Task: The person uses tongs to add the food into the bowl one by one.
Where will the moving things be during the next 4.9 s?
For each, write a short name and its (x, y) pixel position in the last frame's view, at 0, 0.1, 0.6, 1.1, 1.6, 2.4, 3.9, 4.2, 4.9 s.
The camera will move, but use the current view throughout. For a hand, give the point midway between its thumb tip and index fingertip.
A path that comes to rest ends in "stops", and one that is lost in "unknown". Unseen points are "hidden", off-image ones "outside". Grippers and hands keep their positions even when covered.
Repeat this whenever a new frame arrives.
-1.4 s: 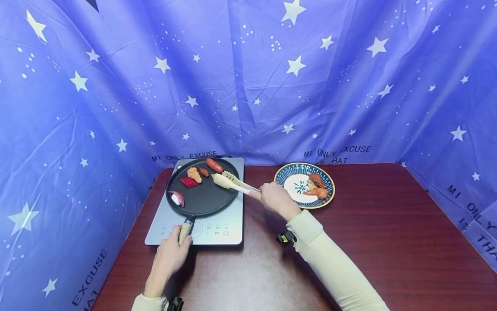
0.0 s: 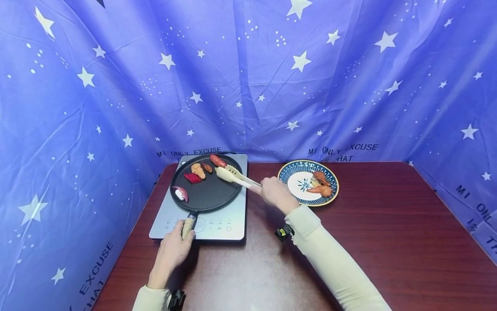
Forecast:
cream-tipped kitchen tongs: (244, 181) (244, 181) (243, 180) (243, 178) (253, 176) (289, 174) (338, 183) (337, 186) (337, 189)
right hand: (263, 192) (263, 192) (262, 191) (262, 189) (274, 188) (312, 185) (360, 196) (359, 201) (353, 205)

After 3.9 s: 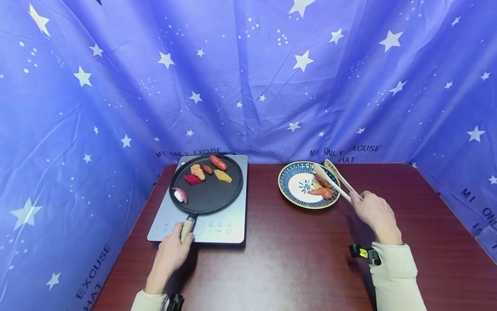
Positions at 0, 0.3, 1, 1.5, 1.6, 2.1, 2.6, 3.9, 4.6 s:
cream-tipped kitchen tongs: (340, 185) (339, 188) (339, 192) (338, 191) (338, 191) (333, 185) (325, 185) (304, 184) (292, 182)
brown chicken drumstick: (322, 181) (322, 181) (322, 181) (322, 178) (322, 177) (318, 169) hidden hidden (278, 165)
right hand: (363, 199) (362, 204) (356, 208) (358, 207) (358, 207) (350, 200) (343, 203) (326, 205) (318, 203)

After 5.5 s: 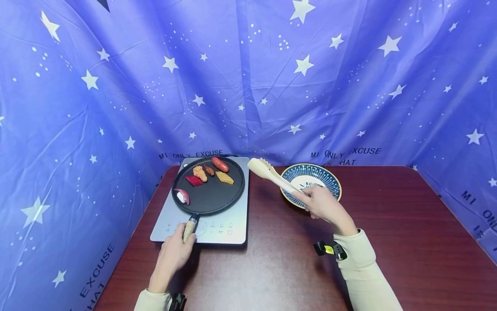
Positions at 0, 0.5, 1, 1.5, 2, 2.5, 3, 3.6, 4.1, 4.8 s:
cream-tipped kitchen tongs: (280, 181) (272, 180) (260, 183) (250, 192) (244, 196) (240, 196) (239, 196) (237, 193) (235, 192) (234, 190)
right hand: (305, 201) (297, 199) (286, 202) (275, 208) (268, 210) (263, 210) (260, 208) (258, 206) (256, 204) (254, 201)

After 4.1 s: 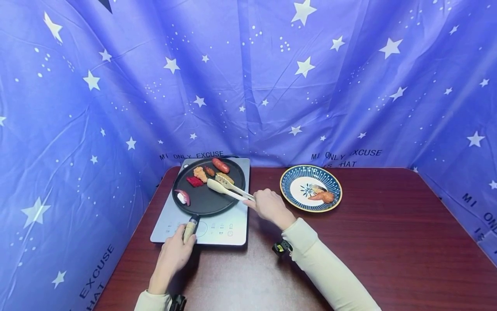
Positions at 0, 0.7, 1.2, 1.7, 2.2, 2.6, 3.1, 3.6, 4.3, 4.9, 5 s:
cream-tipped kitchen tongs: (235, 193) (234, 191) (231, 189) (240, 183) (269, 180) (291, 180) (323, 186) (345, 194) (348, 199) (341, 197) (341, 197)
orange crab claw: (323, 197) (323, 197) (323, 197) (323, 197) (323, 197) (323, 197) (323, 197) (323, 197) (323, 197) (313, 192) (312, 192)
right hand: (257, 205) (254, 202) (253, 202) (266, 199) (296, 198) (317, 198) (350, 203) (373, 207) (378, 212) (369, 211) (369, 210)

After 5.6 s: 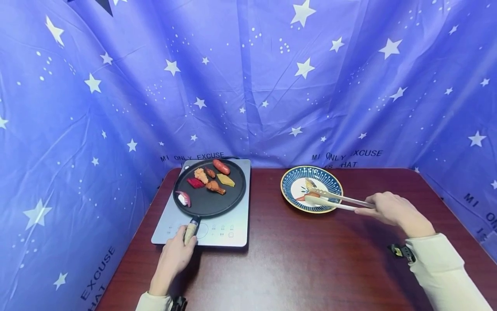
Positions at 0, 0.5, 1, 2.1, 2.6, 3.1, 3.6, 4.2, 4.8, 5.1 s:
cream-tipped kitchen tongs: (342, 201) (338, 200) (337, 199) (327, 194) (319, 191) (313, 187) (308, 186) (295, 184) (276, 187) (265, 188)
orange crab claw: (309, 197) (305, 193) (304, 187) (296, 177) (290, 174) (285, 170) (279, 166) (265, 165) (243, 169) (231, 172)
right hand: (368, 214) (366, 214) (363, 214) (349, 212) (345, 211) (339, 209) (332, 207) (320, 206) (301, 206) (291, 208)

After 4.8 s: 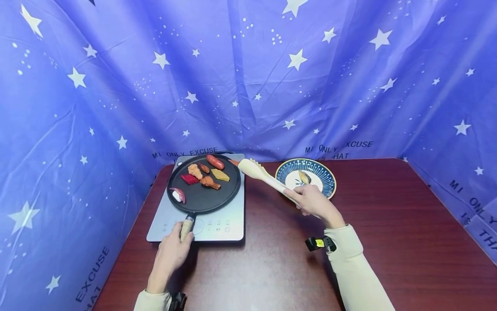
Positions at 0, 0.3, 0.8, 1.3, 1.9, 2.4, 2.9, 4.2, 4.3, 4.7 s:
cream-tipped kitchen tongs: (271, 181) (260, 182) (247, 189) (238, 194) (231, 198) (227, 201) (223, 200) (215, 193) stops
orange crab claw: (238, 164) (227, 167) (212, 176) (205, 183) (198, 191) (197, 195) (195, 195) (191, 186) stops
right hand: (296, 199) (286, 201) (274, 206) (267, 210) (258, 212) (253, 214) (248, 213) (238, 208) stops

